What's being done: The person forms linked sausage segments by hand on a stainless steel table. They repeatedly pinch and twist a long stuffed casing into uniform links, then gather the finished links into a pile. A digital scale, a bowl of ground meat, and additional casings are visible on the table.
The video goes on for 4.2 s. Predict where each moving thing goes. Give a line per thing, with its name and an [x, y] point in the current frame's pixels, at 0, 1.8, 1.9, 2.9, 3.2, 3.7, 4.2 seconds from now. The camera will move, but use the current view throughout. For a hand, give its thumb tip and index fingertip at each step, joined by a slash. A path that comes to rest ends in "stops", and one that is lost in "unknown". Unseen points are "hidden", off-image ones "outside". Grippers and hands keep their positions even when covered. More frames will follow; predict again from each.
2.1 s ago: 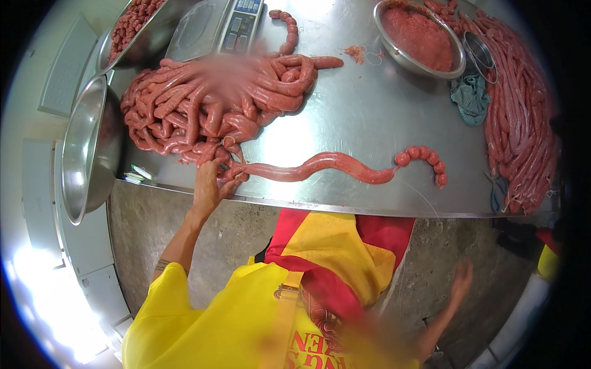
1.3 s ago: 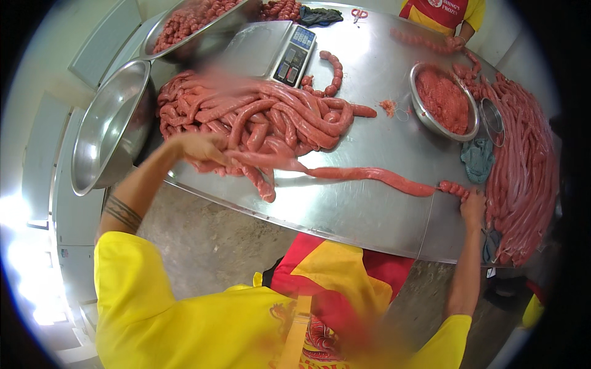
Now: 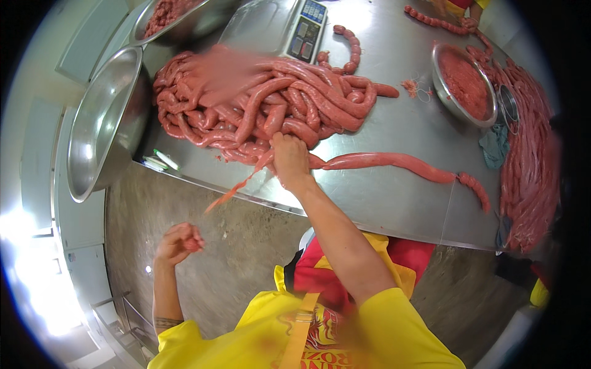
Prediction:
long partly linked sausage: [379, 159] [400, 149] [401, 148] [384, 149] [389, 155] [405, 152] [417, 154]
thin white twine: [447, 214] [447, 214] [447, 214] [447, 214] [447, 214] [458, 227] [467, 238]
left hand: [182, 221]/[184, 235] [439, 171]/[432, 163] [441, 170]/[433, 162] [362, 159]/[358, 153] [331, 174]/[330, 160] [326, 187]/[327, 170] [437, 178]/[448, 177]
right hand: [271, 150]/[275, 144] [477, 184]/[481, 176] [477, 184]/[481, 176] [477, 177]/[481, 168] [471, 174]/[479, 159] [418, 147]/[427, 133] [465, 247]/[474, 247]

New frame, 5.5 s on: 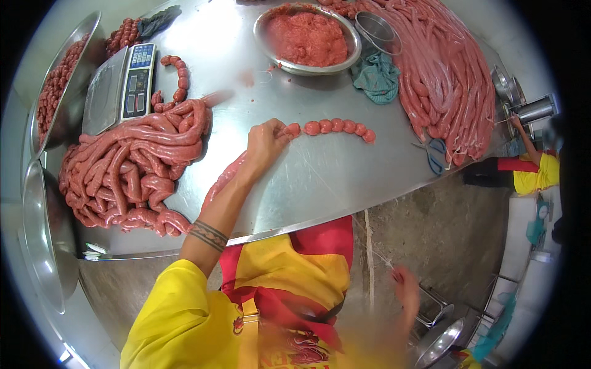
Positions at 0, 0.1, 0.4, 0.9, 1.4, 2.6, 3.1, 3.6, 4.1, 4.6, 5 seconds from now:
long partly linked sausage: [277, 137] [278, 136] [291, 144] [278, 142] [282, 148] [271, 154] [260, 150] [264, 157] [265, 162] [266, 145] [265, 146]
thin white twine: [377, 255] [384, 265] [372, 259] [355, 249] [341, 241] hidden hidden hidden [371, 170] [346, 246] [346, 227]
left hand: [291, 133]/[284, 133] [292, 135]/[288, 131] [283, 156]/[299, 152] [277, 144]/[273, 129] [275, 158]/[282, 155] [256, 167]/[274, 151] [254, 156]/[248, 152] [251, 173]/[263, 167] [257, 176]/[271, 167] [251, 164]/[255, 159] [244, 172]/[252, 156]
right hand: [360, 259]/[366, 237] [395, 287]/[394, 278] [416, 285]/[420, 277] [268, 188]/[271, 150] [387, 309]/[388, 298] [445, 245]/[451, 234] [285, 247]/[298, 204] [420, 276]/[426, 265] [400, 164]/[417, 143] [391, 300]/[389, 300] [444, 235]/[453, 225]

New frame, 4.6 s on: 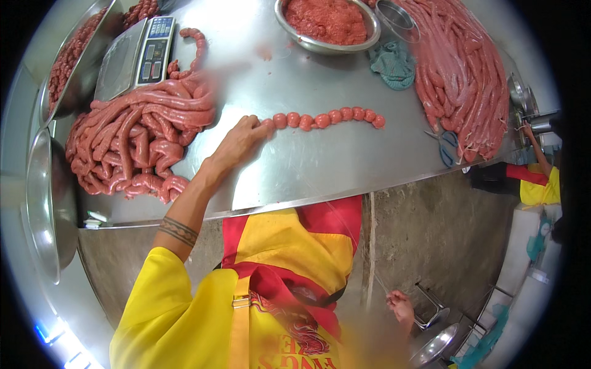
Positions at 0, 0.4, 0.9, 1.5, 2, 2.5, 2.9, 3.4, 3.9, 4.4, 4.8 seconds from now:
long partly linked sausage: [280, 121] [278, 121] [261, 127] [278, 122] [280, 123] [272, 131] [270, 124] [284, 124] [284, 125] [273, 126] [273, 126]
thin white twine: [351, 235] [352, 215] [354, 185] [353, 140] [382, 259] [353, 232] [312, 196] [325, 229] [326, 221] [327, 208] [365, 189]
left hand: [263, 138]/[268, 134] [256, 146]/[264, 130] [246, 141]/[239, 121] [243, 136]/[248, 125] [252, 147]/[273, 139] [252, 141]/[238, 112] [255, 131]/[246, 133] [253, 151]/[260, 146] [250, 154]/[265, 141] [246, 145]/[240, 136] [251, 160]/[258, 153]
right hand: [391, 295]/[389, 295] [449, 234]/[459, 225] [330, 114]/[332, 104] [388, 141]/[411, 123] [395, 296]/[394, 288] [374, 139]/[375, 129] [367, 263]/[364, 245] [386, 318]/[383, 320] [445, 256]/[451, 247] [248, 214]/[245, 171] [414, 301]/[411, 303]

